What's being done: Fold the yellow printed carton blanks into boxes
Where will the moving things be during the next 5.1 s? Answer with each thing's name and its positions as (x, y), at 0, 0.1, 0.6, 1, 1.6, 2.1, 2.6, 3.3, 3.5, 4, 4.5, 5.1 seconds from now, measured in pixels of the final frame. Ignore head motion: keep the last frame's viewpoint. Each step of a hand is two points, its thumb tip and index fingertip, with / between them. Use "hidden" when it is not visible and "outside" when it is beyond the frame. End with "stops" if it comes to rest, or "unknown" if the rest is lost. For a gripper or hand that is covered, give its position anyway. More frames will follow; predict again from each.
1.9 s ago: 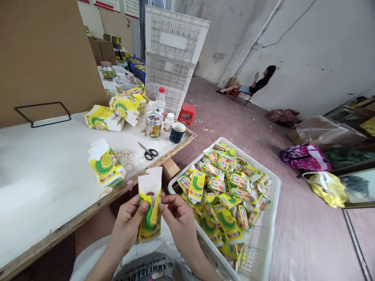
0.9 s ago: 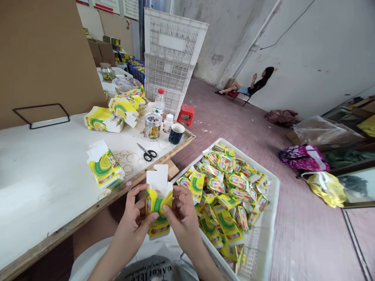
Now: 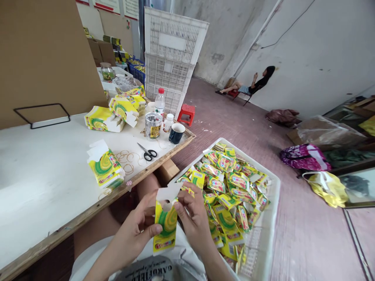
yellow printed carton: (104, 164) (104, 164) (104, 164) (104, 164) (104, 164) (104, 163) (158, 189) (153, 214) (150, 207) (150, 208) (151, 206) (154, 205)
left hand: (163, 223)/(160, 190) (162, 221)/(163, 193) (159, 213)/(162, 190) (159, 214)/(162, 192) (150, 195)/(146, 176) (105, 186)/(106, 177) (137, 224)/(152, 216) (140, 221)/(154, 204) (146, 213)/(154, 198) (152, 206)/(154, 193) (157, 210)/(159, 193) (158, 215)/(162, 195)
right hand: (177, 200)/(171, 195) (178, 201)/(170, 193) (167, 208)/(167, 193) (167, 206)/(168, 191) (235, 200)/(232, 194) (173, 209)/(170, 199) (169, 196)/(168, 188) (161, 205)/(161, 201) (160, 204)/(159, 199) (151, 213)/(159, 204) (156, 213)/(152, 211) (157, 210)/(154, 211)

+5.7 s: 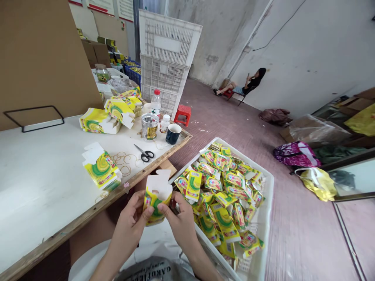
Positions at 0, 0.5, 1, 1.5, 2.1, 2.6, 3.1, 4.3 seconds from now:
yellow printed carton: (157, 200) (162, 199) (160, 201) (156, 200) (156, 212) (159, 219) (158, 219) hidden
left hand: (158, 209)/(154, 193) (159, 213)/(162, 197) (152, 207)/(151, 198) (150, 204)/(150, 197) (149, 212)/(154, 194) (155, 216)/(154, 188) (156, 214)/(159, 192) (113, 185)/(109, 172)
right hand: (158, 204)/(162, 205) (161, 203)/(161, 197) (160, 203)/(160, 193) (158, 204)/(155, 198) (167, 202)/(162, 195) (169, 199)/(166, 187) (164, 205)/(162, 194) (179, 198)/(178, 190)

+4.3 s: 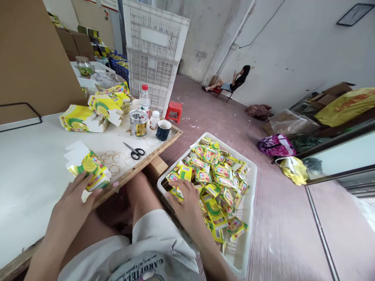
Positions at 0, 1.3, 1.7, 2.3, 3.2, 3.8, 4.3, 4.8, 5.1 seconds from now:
yellow printed carton: (87, 166) (135, 199) (146, 199) (149, 222) (149, 212) hidden hidden hidden hidden
yellow printed carton: hidden (85, 166) (85, 166) (85, 166) (85, 166) (85, 166) (84, 167) (79, 162) (147, 180)
left hand: (100, 185)/(95, 171) (136, 201)/(139, 193) (140, 202)/(133, 184) (147, 213)/(149, 192) (149, 208)/(150, 191) (149, 202)/(148, 186) (107, 189)/(106, 176) (71, 182)/(73, 175) (132, 218)/(141, 206)
right hand: (169, 192)/(168, 185) (141, 208)/(143, 208) (151, 204)/(154, 185) (159, 195)/(154, 193) (154, 204)/(154, 190) (193, 207)/(184, 200) (191, 198)/(192, 204) (169, 191)/(166, 196) (151, 188)/(149, 195)

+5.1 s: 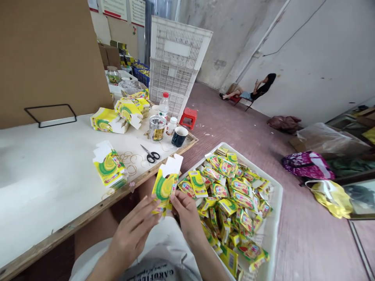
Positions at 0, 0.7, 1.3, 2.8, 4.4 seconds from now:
yellow printed carton: (165, 186) (151, 204) (160, 219) (171, 223) (246, 240)
yellow printed carton: (108, 165) (108, 165) (108, 165) (108, 165) (157, 191)
left hand: (149, 221)/(159, 211) (154, 206)/(157, 196) (156, 213)/(159, 199) (166, 217)/(167, 200) unknown
right hand: (168, 194)/(165, 200) (157, 211)/(158, 206) (167, 208)/(164, 200) (174, 208)/(170, 201) (173, 200)/(165, 196)

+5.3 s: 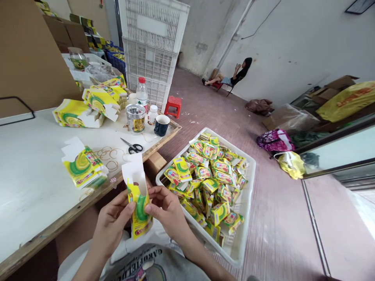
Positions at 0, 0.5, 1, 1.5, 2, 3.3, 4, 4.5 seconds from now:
yellow printed carton: (138, 199) (147, 195) (151, 211) (151, 212) (152, 211) (217, 199) hidden hidden
left hand: (137, 203)/(139, 189) (142, 202)/(134, 178) (147, 212)/(142, 182) (147, 210)/(150, 190) (149, 210)/(149, 189) (161, 205)/(159, 183) (155, 204)/(155, 189) (155, 206)/(155, 190)
right hand: (143, 207)/(148, 195) (152, 199)/(155, 179) (158, 192)/(157, 193) (156, 201)/(153, 187) (157, 201)/(158, 188) (223, 178)/(214, 176) (244, 188)/(247, 187) (213, 172)/(224, 164)

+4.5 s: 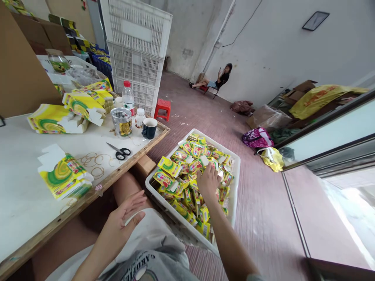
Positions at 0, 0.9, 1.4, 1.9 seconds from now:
yellow printed carton: (169, 166) (158, 159) (169, 187) (192, 178)
left hand: (143, 210)/(143, 194) (135, 205)/(136, 193) (136, 205)/(137, 194) (141, 207)/(142, 195)
right hand: (201, 171)/(211, 163) (161, 165)/(164, 161) (188, 196)/(180, 190) (206, 190)/(204, 180)

